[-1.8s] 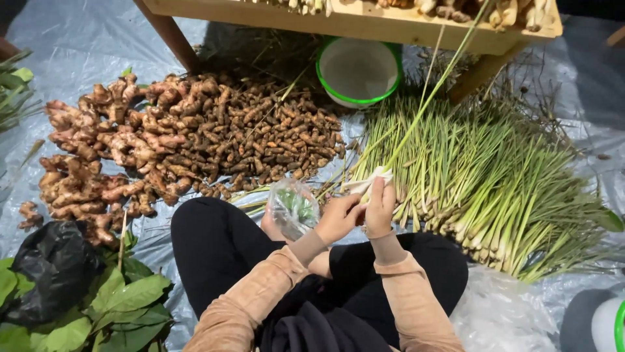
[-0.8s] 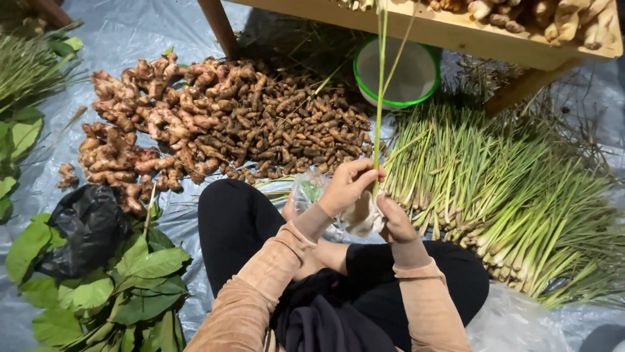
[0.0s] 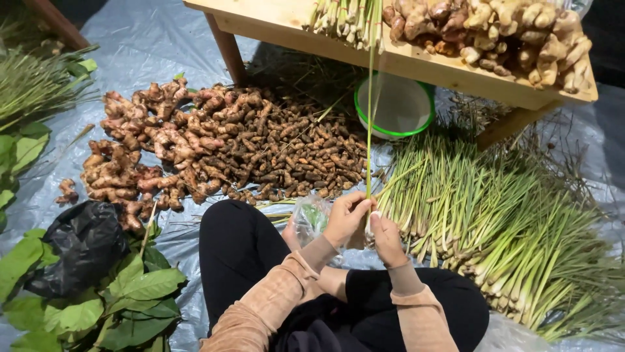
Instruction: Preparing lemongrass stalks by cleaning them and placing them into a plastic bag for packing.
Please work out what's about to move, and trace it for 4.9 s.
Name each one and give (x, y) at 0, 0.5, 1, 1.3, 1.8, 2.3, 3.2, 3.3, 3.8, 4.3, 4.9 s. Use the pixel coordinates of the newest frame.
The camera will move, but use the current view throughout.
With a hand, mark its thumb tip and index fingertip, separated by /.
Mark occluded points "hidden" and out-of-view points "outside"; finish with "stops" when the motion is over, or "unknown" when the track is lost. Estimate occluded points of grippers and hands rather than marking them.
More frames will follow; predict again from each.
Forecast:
white cloth: (373, 221) (366, 216) (361, 212) (358, 213) (358, 203) (411, 196) (573, 278) (529, 253) (524, 249) (425, 208) (374, 213)
lemongrass stalk: (370, 122) (363, 125) (299, 13) outside (290, 7) stops
lemongrass stalk: hidden hidden hidden hidden hidden hidden hidden hidden hidden (499, 153) (419, 163)
left hand: (370, 201)/(375, 203) (361, 208)/(374, 202) (292, 55)/(286, 30) (285, 7)/outside (312, 17)/outside (360, 210)/(369, 185) (335, 213)/(336, 201) (336, 215)/(339, 201) (335, 218)/(338, 205) (375, 227)/(384, 220) (368, 238)/(372, 231)
right hand: (376, 217)/(373, 238) (363, 222)/(358, 227) (360, 213)/(367, 228) (359, 216)/(365, 226) (358, 206)/(362, 212) (421, 196)/(426, 205) (588, 279)/(588, 274) (528, 248)/(528, 248) (501, 247)/(510, 253) (436, 205)/(440, 196) (390, 209)/(377, 215)

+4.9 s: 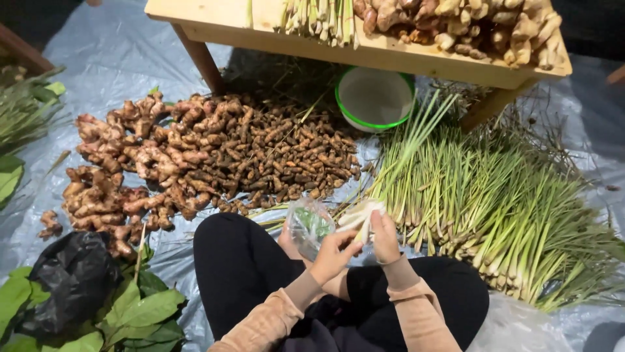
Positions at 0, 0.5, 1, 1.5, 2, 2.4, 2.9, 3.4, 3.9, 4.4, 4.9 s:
white cloth: (364, 216) (401, 209) (430, 209) (465, 217) (359, 210) (389, 213) (378, 218) (372, 219) (402, 209) (396, 213) (366, 216)
lemongrass stalk: (402, 161) (393, 225) (388, 237) (372, 190) (420, 149) (430, 181) (392, 158) (406, 178) (400, 216) (414, 156) (383, 152)
left hand: (361, 244)/(364, 236) (329, 278)/(337, 271) (301, 288)/(310, 281) (310, 250)/(315, 243) (363, 226)/(364, 220) (366, 253)/(371, 251) (351, 237)/(356, 238) (361, 251)/(364, 252) (365, 268)/(370, 270) (365, 229)/(370, 232) (361, 240)/(369, 231)
right hand: (379, 209)/(367, 217) (418, 203)/(408, 202) (449, 202)/(440, 197) (497, 219)/(483, 207) (376, 218)/(371, 211) (409, 212)/(401, 201) (386, 215)/(379, 208) (386, 215)/(375, 212) (419, 204)/(408, 199) (406, 201)/(399, 199) (371, 212)/(365, 213)

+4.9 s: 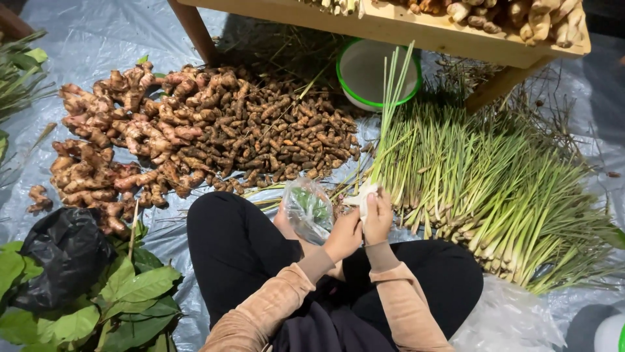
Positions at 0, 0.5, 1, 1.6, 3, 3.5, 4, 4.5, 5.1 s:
white cloth: (364, 198) (387, 200) (356, 205) (359, 217) (358, 224) (349, 213) (341, 202) (387, 198) (489, 212)
lemongrass stalk: (385, 132) (406, 134) (382, 127) (343, 129) (331, 123) (387, 137) (384, 152) (379, 213) (344, 214)
left hand: (359, 223)/(367, 214) (370, 223)/(372, 229) (350, 211)/(348, 211) (353, 182)/(366, 174) (350, 189)/(361, 183) (341, 202)/(350, 196) (332, 221)/(334, 205) (334, 253)/(336, 243) (277, 257)/(286, 242)
right hand: (370, 195)/(363, 195) (394, 189)/(384, 191) (357, 197)/(357, 210) (363, 195)/(353, 209) (365, 205)/(352, 215) (346, 205)/(347, 216) (337, 205)/(335, 211) (395, 195)/(386, 186) (509, 203)/(512, 208)

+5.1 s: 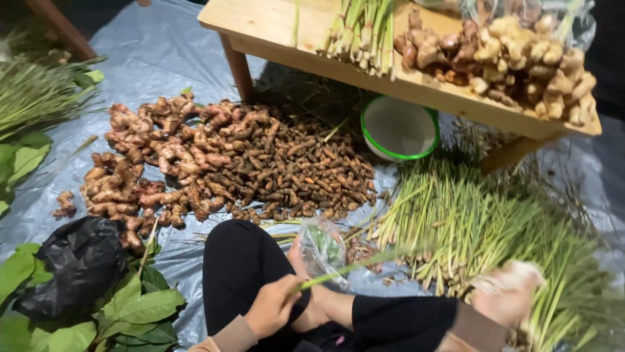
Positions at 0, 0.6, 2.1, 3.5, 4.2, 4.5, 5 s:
white cloth: (510, 278) (475, 257) (568, 313) (522, 244) (427, 234) (395, 234) (431, 235)
lemongrass stalk: (366, 262) (273, 6) (288, 33) stops
lemongrass stalk: hidden hidden hidden (544, 217) (497, 185) (479, 168) (459, 220)
left hand: (296, 297)/(306, 283) (271, 61)/(269, 35) (363, 250)/(380, 237) (366, 251)/(366, 252) (392, 244)/(398, 261) (385, 242)/(391, 247) (365, 279)/(364, 289)
right hand: (530, 272)/(534, 277) (487, 250)/(483, 242) (599, 315)/(590, 308) (529, 239)/(525, 241) (426, 228)/(424, 233) (400, 237)/(391, 256) (435, 232)/(423, 231)

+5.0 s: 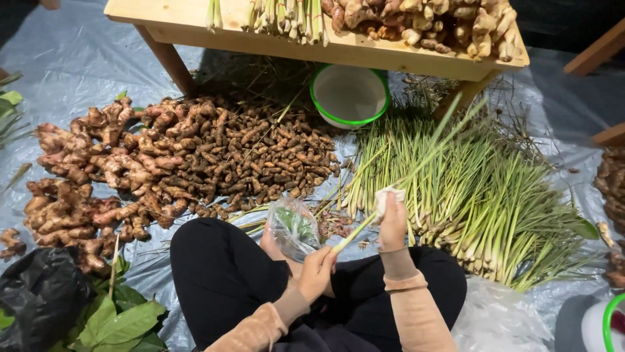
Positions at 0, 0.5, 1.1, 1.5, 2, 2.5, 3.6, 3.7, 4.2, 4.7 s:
white cloth: (388, 198) (388, 195) (420, 192) (446, 194) (419, 193) (349, 213) (450, 200) (456, 206) (349, 209) (330, 224)
lemongrass stalk: (410, 178) (402, 179) (404, 207) (390, 222) (356, 154) (384, 157) (373, 211) (340, 186) (420, 152) (319, 164)
left hand: (332, 255)/(333, 264) (344, 248)/(350, 231) (323, 264)/(328, 267) (297, 267)/(306, 264) (317, 232)/(322, 232) (339, 234)/(339, 234) (299, 232)/(298, 231) (290, 229)/(289, 228) (343, 223)/(342, 220) (320, 199)/(330, 200)
right hand: (391, 195)/(379, 195) (392, 190)/(382, 193) (427, 190)/(420, 185) (456, 190)/(449, 184) (438, 184)/(427, 184) (347, 209)/(345, 214) (459, 195)/(457, 191) (469, 203)/(467, 199) (349, 208)/(346, 223) (324, 224)/(329, 240)

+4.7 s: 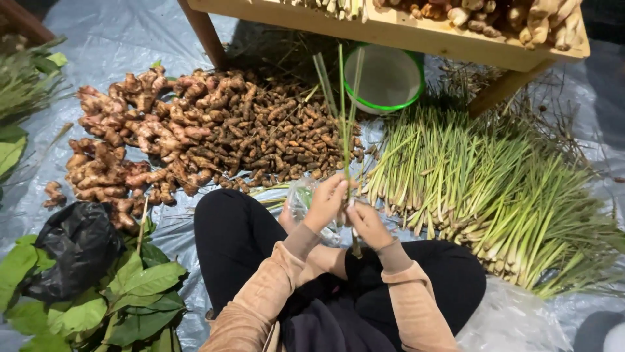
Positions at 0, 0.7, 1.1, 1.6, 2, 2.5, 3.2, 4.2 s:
white cloth: (352, 208) (349, 208) (375, 209) (384, 199) (370, 199) (350, 204) (344, 203) (346, 198)
lemongrass stalk: (347, 147) (260, 150) (279, 169) (285, 175) (267, 161) (220, 131) outside outside
left hand: (344, 182)/(354, 184) (283, 165)/(292, 168) (297, 172)/(301, 179) (313, 176)/(315, 174) (355, 207)/(360, 197) (284, 169)/(289, 167) (231, 57)/(208, 32) outside
right hand: (346, 208)/(350, 224) (348, 209)/(345, 212) (389, 206)/(376, 209) (398, 198)/(383, 207) (380, 197)/(367, 193) (363, 199)/(353, 198) (356, 196)/(351, 207) (357, 193)/(349, 195)

